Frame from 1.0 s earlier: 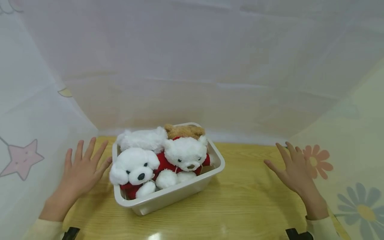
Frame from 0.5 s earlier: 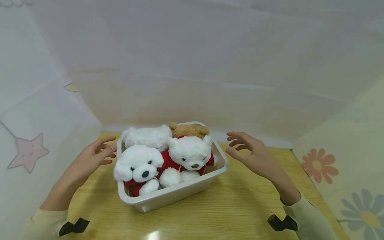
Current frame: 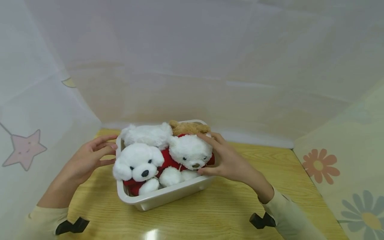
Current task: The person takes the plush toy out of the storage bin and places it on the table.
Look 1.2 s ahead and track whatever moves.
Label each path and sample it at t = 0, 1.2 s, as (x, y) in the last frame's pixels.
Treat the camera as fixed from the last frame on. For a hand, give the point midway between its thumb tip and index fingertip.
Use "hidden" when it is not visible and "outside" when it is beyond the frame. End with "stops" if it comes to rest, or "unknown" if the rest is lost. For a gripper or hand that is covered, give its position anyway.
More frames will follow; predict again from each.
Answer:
right hand: (201, 154) (200, 146)

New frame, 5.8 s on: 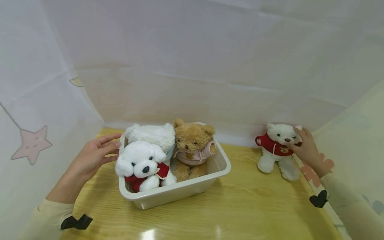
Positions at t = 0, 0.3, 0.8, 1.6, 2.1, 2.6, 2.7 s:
right hand: (296, 135) (287, 134) (238, 127) (189, 135) (190, 137) (192, 138) (193, 135)

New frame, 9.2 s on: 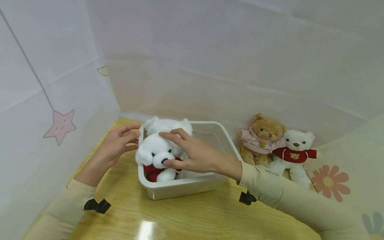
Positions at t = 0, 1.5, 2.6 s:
white plush dog in red jacket: (158, 158) (159, 157) (175, 148)
right hand: (165, 149) (169, 151) (192, 130)

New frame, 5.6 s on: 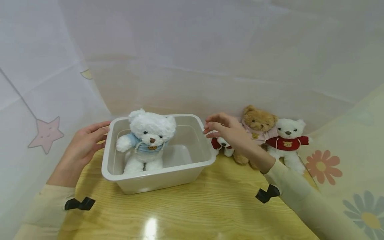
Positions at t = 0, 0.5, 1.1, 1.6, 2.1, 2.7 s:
white teddy bear in blue hoodie: (148, 143) (148, 143) (143, 143) (141, 144) (140, 145) (144, 141)
right hand: (211, 122) (177, 123) (156, 128) (152, 130) (152, 130) (160, 123)

